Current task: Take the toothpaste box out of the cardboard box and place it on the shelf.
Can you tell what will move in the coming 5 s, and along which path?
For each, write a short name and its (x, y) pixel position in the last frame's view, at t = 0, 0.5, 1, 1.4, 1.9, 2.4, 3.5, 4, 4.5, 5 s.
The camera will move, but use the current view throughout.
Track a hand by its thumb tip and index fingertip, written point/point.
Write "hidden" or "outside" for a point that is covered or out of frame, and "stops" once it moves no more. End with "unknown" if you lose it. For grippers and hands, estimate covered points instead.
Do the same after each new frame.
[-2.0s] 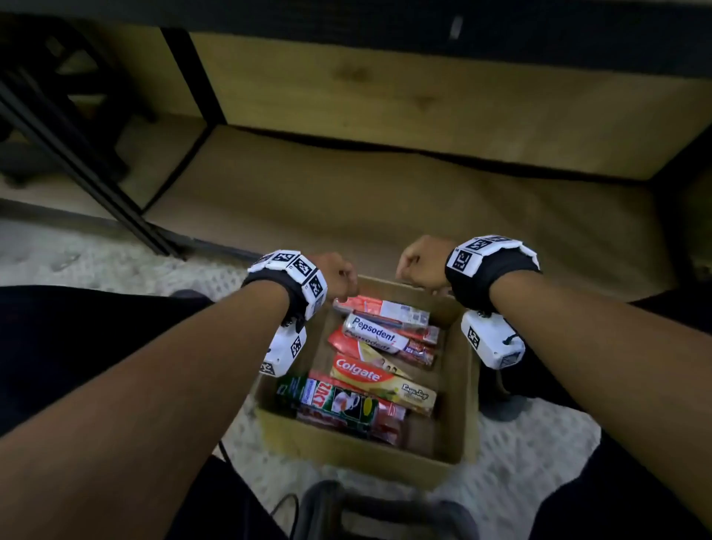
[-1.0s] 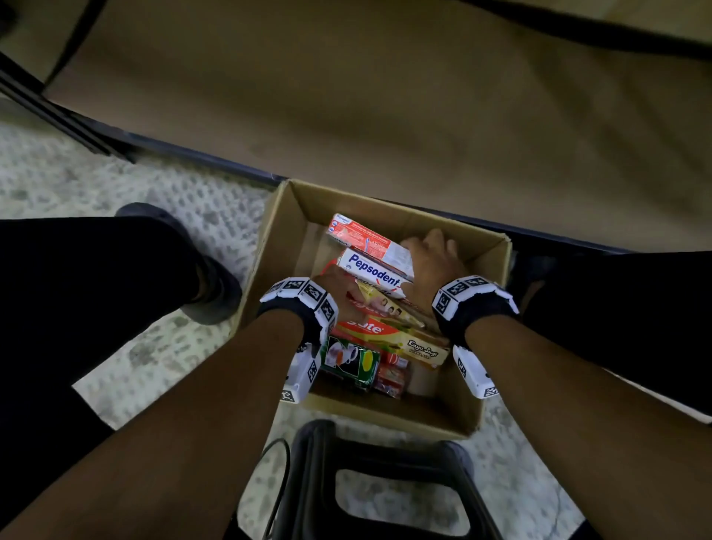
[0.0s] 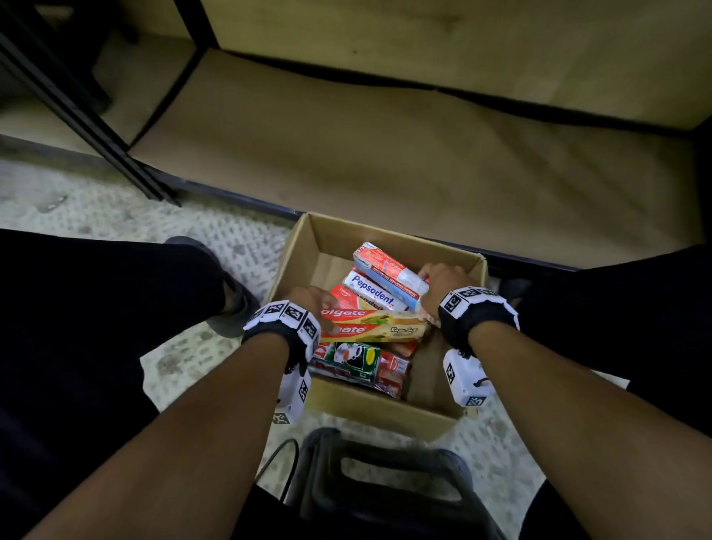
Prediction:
red and yellow Colgate toothpaste box: (372, 325) (336, 292) (358, 299) (360, 295) (366, 302) (369, 298) outside hidden outside outside
red, white and blue toothpaste box: (390, 274) (405, 306) (397, 312) (397, 310) (397, 310) (402, 299) outside hidden hidden outside
left hand: (333, 334)/(335, 310) (317, 328)/(306, 325) (372, 322)/(341, 319) (369, 287)/(359, 297) (372, 293)/(362, 293) (374, 294)/(360, 286) outside unknown
right hand: (424, 298)/(422, 283) (409, 316)/(424, 313) (395, 322)/(400, 313) (395, 304)/(398, 302) (393, 309)/(402, 296) (398, 297)/(404, 285) outside unknown

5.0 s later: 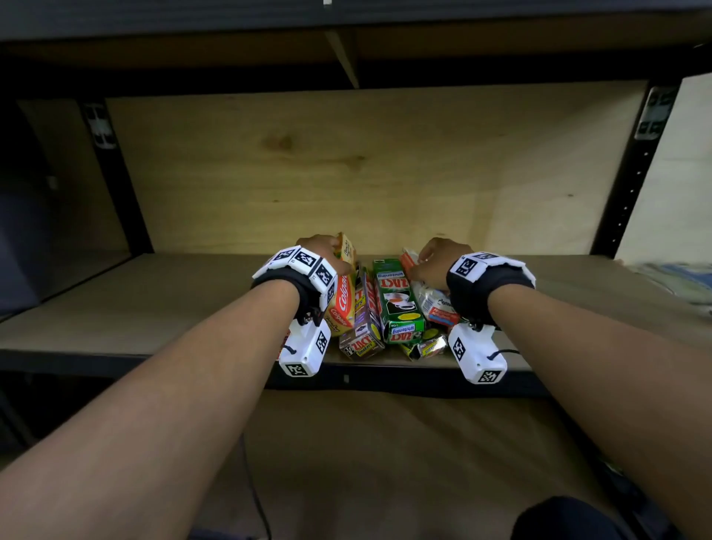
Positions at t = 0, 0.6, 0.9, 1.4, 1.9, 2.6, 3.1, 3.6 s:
red and yellow Colgate toothpaste box: (342, 289) (339, 292) (333, 309) (333, 309) (333, 309) hidden hidden hidden
left hand: (353, 264)/(338, 238) (342, 254)/(335, 262) (362, 281)/(352, 293) (348, 389)/(351, 404) (318, 472)/(316, 481) outside outside outside
right hand: (405, 263)/(422, 272) (413, 263)/(427, 271) (426, 279)/(439, 286) (413, 376)/(414, 364) (378, 471)/(375, 476) outside outside outside

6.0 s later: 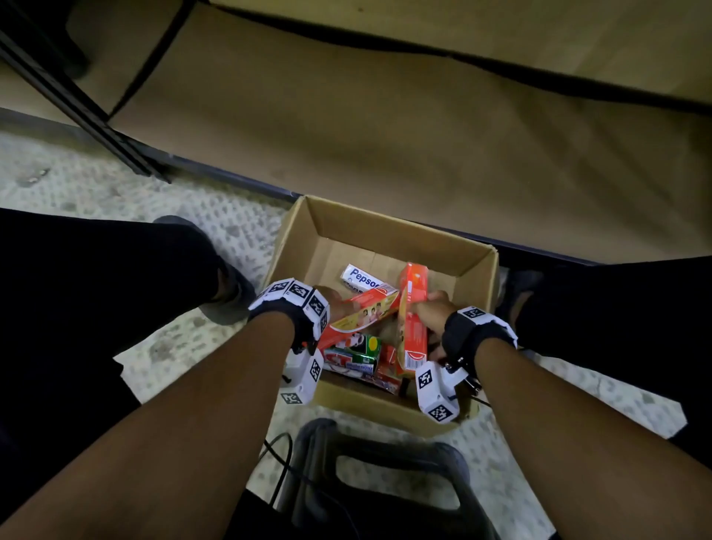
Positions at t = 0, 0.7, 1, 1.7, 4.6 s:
red toothpaste box with family picture: (358, 316) (364, 311) (362, 301) (377, 263) hidden
red Colgate toothpaste box: (413, 316) (414, 315) (414, 316) (436, 297) hidden
left hand: (353, 306)/(340, 311) (364, 317)/(365, 311) (375, 313)/(351, 314) (385, 269)/(363, 287) unknown
right hand: (403, 305)/(420, 303) (406, 307)/(416, 293) (407, 308)/(418, 287) (432, 289)/(450, 246) unknown

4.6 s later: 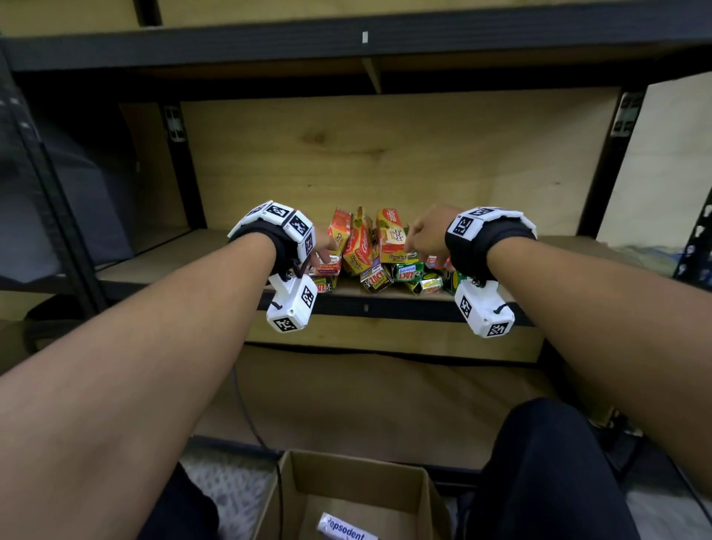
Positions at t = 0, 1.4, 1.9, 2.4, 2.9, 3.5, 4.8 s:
green Zact toothpaste box: outside outside outside outside outside (328, 536) (398, 303)
white Pepsodent toothpaste box: (348, 530) (348, 530) (348, 529) (347, 531) outside outside (456, 316)
left hand: (335, 246)/(322, 263) (322, 527)/(323, 527) outside outside outside (342, 536)/outside (420, 289)/(376, 306)
right hand: (414, 248)/(417, 250) (374, 479)/(368, 490) outside/(371, 535) outside outside outside (452, 338)/(457, 327)

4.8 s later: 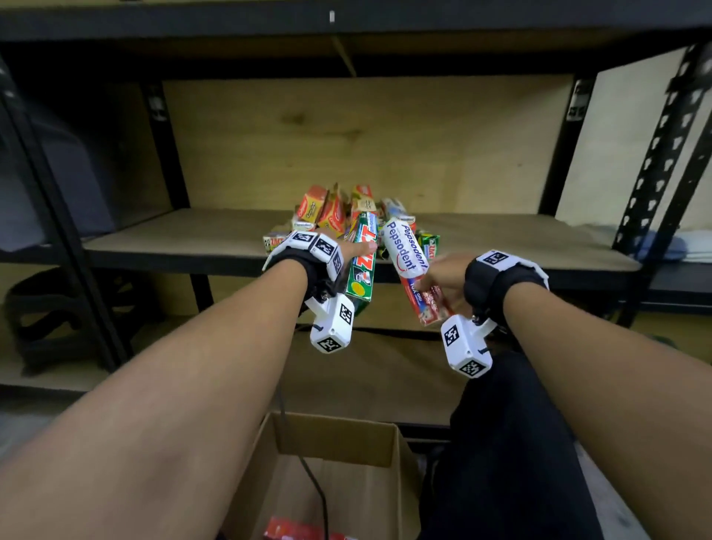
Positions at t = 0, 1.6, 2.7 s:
green Zact toothpaste box: (363, 258) (345, 196) (344, 181)
white Pepsodent toothpaste box: (414, 271) (395, 212) (395, 210)
left hand: (382, 246)/(345, 265) (336, 185)/(333, 182) (349, 209)/(341, 222)
right hand: (411, 290)/(417, 283) (409, 208)/(418, 212) (411, 217)/(415, 222)

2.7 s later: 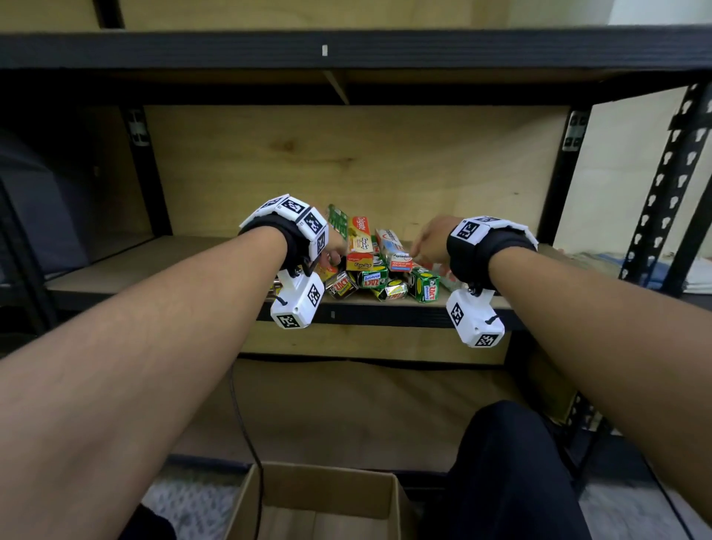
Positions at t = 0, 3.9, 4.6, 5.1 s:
red toothpaste box with family picture: hidden outside outside (281, 520)
white Pepsodent toothpaste box: hidden outside outside (342, 533)
left hand: (344, 251)/(336, 264) outside outside outside
right hand: (411, 258)/(415, 263) outside outside outside

